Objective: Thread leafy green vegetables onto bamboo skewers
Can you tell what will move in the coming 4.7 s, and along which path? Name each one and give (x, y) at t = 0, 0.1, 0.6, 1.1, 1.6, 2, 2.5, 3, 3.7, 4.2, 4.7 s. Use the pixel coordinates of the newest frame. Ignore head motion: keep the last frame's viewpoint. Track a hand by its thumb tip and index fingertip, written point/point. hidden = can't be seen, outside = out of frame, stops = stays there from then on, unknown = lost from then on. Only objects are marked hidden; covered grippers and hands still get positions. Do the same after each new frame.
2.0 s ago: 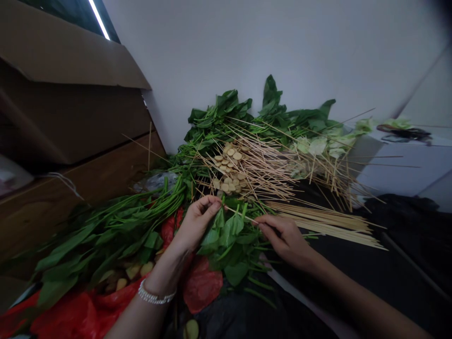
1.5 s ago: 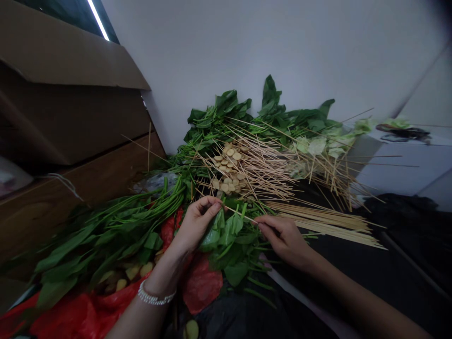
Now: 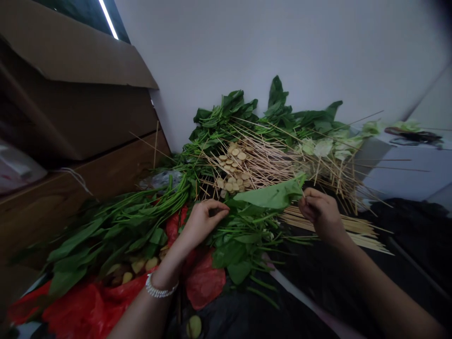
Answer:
bamboo skewer: (303, 193) (298, 194) (286, 209) (253, 220) (254, 220) (253, 220) (253, 222) (254, 225) (289, 196) (297, 194) (257, 226)
leafy green sprig: (267, 197) (262, 199) (247, 223) (231, 230) (231, 228) (230, 228) (230, 230) (228, 233) (262, 184) (257, 193) (224, 243)
leafy green sprig: hidden hidden (205, 210) (217, 234) (218, 233) (216, 231) (217, 234) (218, 233) (267, 176) (265, 183) (228, 235)
leafy green sprig: hidden hidden hidden hidden hidden hidden hidden hidden (235, 229) (223, 224) (221, 219)
left hand: (230, 211)/(230, 209) (231, 216)/(233, 213) (210, 193)/(210, 189) (230, 207)/(227, 202) (233, 209)/(230, 204) (232, 208)/(230, 205) (236, 211)/(234, 207) (238, 214)/(234, 212) (256, 239)/(258, 231) (231, 204)/(229, 198) (235, 208)/(233, 202)
right hand: (303, 200)/(304, 208) (300, 201)/(302, 209) (288, 213)/(293, 224) (263, 226)/(258, 233) (262, 226)/(258, 234) (261, 226)/(257, 234) (260, 227)/(255, 234) (259, 229)/(254, 235) (291, 197)/(286, 204) (300, 200)/(297, 208) (264, 229)/(263, 240)

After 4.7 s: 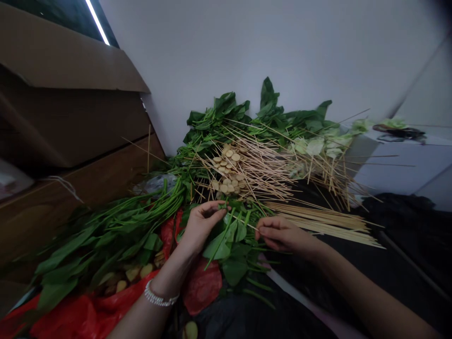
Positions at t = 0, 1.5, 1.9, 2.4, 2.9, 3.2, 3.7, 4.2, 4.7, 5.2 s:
leafy green sprig: (215, 221) (211, 223) (211, 224) (210, 224) (209, 224) (209, 224) (216, 236) (216, 236) (215, 237) (224, 239)
left hand: (229, 210)/(227, 204) (229, 210)/(227, 208) (230, 211)/(228, 211) (231, 212)/(228, 213) (231, 214)/(228, 214) (230, 211)/(228, 211) (237, 217)/(236, 222) (237, 218)/(235, 225) (234, 215)/(231, 219) (225, 208)/(228, 206)
right hand: (258, 229)/(258, 240) (255, 227)/(253, 237) (253, 229)/(252, 239) (254, 228)/(253, 237) (254, 230)/(253, 240) (252, 229)/(251, 239) (251, 231)/(249, 241) (251, 233)/(249, 242) (249, 232)/(249, 242) (255, 223)/(257, 236)

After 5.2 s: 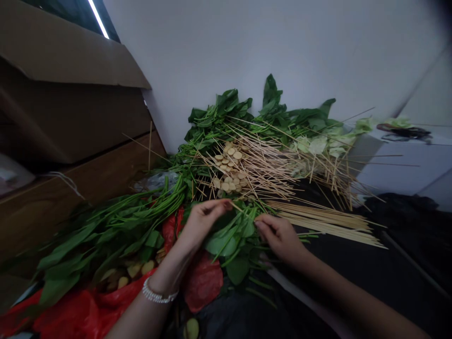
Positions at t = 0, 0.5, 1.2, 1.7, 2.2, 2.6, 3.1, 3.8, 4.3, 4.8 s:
bamboo skewer: (251, 218) (271, 213) (257, 223) (253, 224) (252, 225) (252, 226) (251, 229) (296, 197) (289, 200) (292, 198)
leafy green sprig: (226, 237) (240, 232) (231, 243) hidden hidden hidden hidden hidden hidden hidden
leafy green sprig: hidden (212, 214) (211, 220) (218, 220) (221, 221) (221, 223) (224, 233) hidden hidden hidden
leafy green sprig: hidden hidden hidden hidden hidden hidden hidden (250, 265) (251, 263) (249, 253)
left hand: (227, 206)/(230, 204) (213, 207)/(217, 199) (215, 198)/(215, 196) (227, 205)/(229, 204) (230, 207)/(231, 206) (230, 209)/(231, 210) (239, 219)/(240, 222) (264, 266)/(262, 264) (253, 276)/(261, 283) (259, 264)/(259, 263)
right hand: (257, 222)/(259, 234) (270, 216)/(275, 227) (261, 226)/(265, 237) (255, 227)/(260, 238) (254, 227)/(258, 237) (253, 228)/(258, 238) (251, 230)/(256, 241) (296, 193)/(293, 199) (289, 197)/(286, 203) (291, 196)/(288, 203)

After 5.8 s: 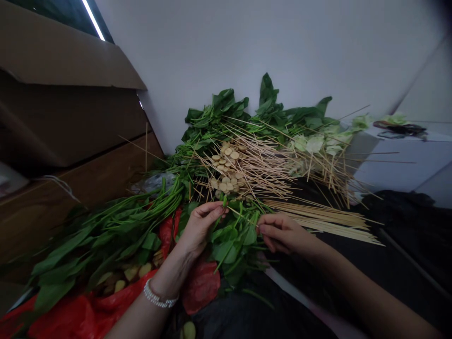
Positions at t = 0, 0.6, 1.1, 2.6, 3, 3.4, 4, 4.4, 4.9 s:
bamboo skewer: (253, 224) (252, 228) (284, 194) (256, 227) (254, 228) (254, 228) (253, 229) (255, 228) (251, 216)
leafy green sprig: (216, 225) (219, 229) (253, 187) hidden hidden hidden hidden hidden hidden
leafy green sprig: hidden hidden (219, 217) (219, 224) (219, 226) (219, 225) (219, 227) (228, 228) hidden
left hand: (225, 210)/(223, 205) (231, 216)/(227, 212) (222, 206)/(223, 204) (227, 213)/(222, 208) (227, 213)/(225, 208) (226, 211)/(224, 208) (229, 215)/(227, 212) (240, 237)/(240, 203) (222, 210)/(195, 179)
right hand: (258, 228)/(259, 238) (254, 230)/(257, 240) (283, 197)/(283, 205) (261, 231)/(262, 241) (257, 231)/(258, 240) (257, 230)/(257, 241) (255, 232)/(255, 243) (256, 230)/(256, 240) (265, 227)/(257, 231)

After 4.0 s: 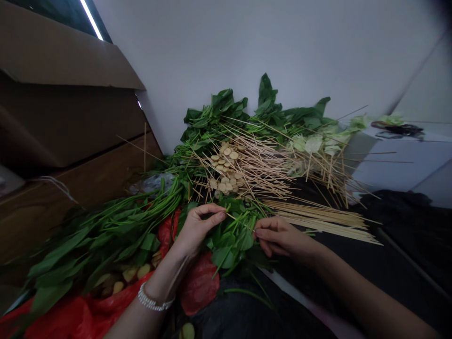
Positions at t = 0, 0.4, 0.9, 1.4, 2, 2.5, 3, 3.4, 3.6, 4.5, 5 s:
bamboo skewer: (252, 230) (254, 228) (251, 217) (279, 177) (276, 98) (262, 127) hidden hidden hidden hidden hidden
bamboo skewer: hidden hidden hidden hidden hidden hidden hidden hidden (300, 211) (280, 213) (277, 214)
leafy green sprig: hidden hidden hidden hidden hidden hidden hidden hidden hidden (233, 221) (225, 231)
left hand: (228, 216)/(226, 213) (239, 238)/(239, 203) (221, 210)/(194, 179) (226, 212)/(215, 188) (228, 219)/(225, 197) (228, 219)/(227, 200) (229, 216)/(230, 203) (230, 215)/(232, 206) (234, 217)/(236, 211) (232, 222)/(233, 220) (226, 210)/(217, 198)
right hand: (254, 233)/(254, 244) (255, 230)/(255, 240) (264, 227)/(256, 231) (287, 193)/(276, 193) (279, 111)/(275, 108) (264, 137)/(264, 141) (286, 193)/(282, 196) (299, 219)/(296, 220) (295, 214)/(295, 219) (270, 211)/(262, 213) (267, 213)/(258, 212)

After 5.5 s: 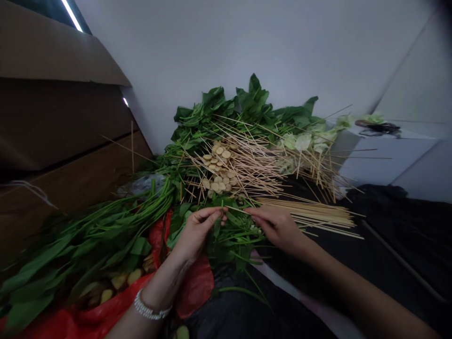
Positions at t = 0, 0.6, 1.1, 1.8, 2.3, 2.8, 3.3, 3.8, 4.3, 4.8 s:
bamboo skewer: (265, 218) (267, 223) (267, 225) (271, 218) (285, 199) (279, 201) (268, 216) (259, 225) (259, 226) (256, 231)
leafy green sprig: (218, 224) (217, 227) (216, 229) (234, 230) (261, 214) (259, 217) (243, 241) (230, 244) stops
leafy green sprig: hidden hidden hidden hidden hidden (231, 229) (220, 214) (217, 220) (218, 220) (221, 233)
left hand: (224, 213)/(225, 210) (224, 215)/(223, 210) (227, 216)/(224, 215) (231, 221)/(235, 221) (242, 238)/(242, 236) (232, 234)/(239, 233) (226, 212)/(225, 213) (225, 213)/(229, 206) (227, 215)/(229, 212) (236, 224)/(240, 227)
right hand: (255, 218)/(241, 213) (253, 221)/(239, 216) (252, 223)/(240, 219) (258, 214)/(251, 213) (273, 193)/(268, 194) (269, 195)/(265, 196) (255, 210)/(251, 214) (248, 221)/(241, 223) (248, 223)/(241, 225) (246, 225)/(241, 231)

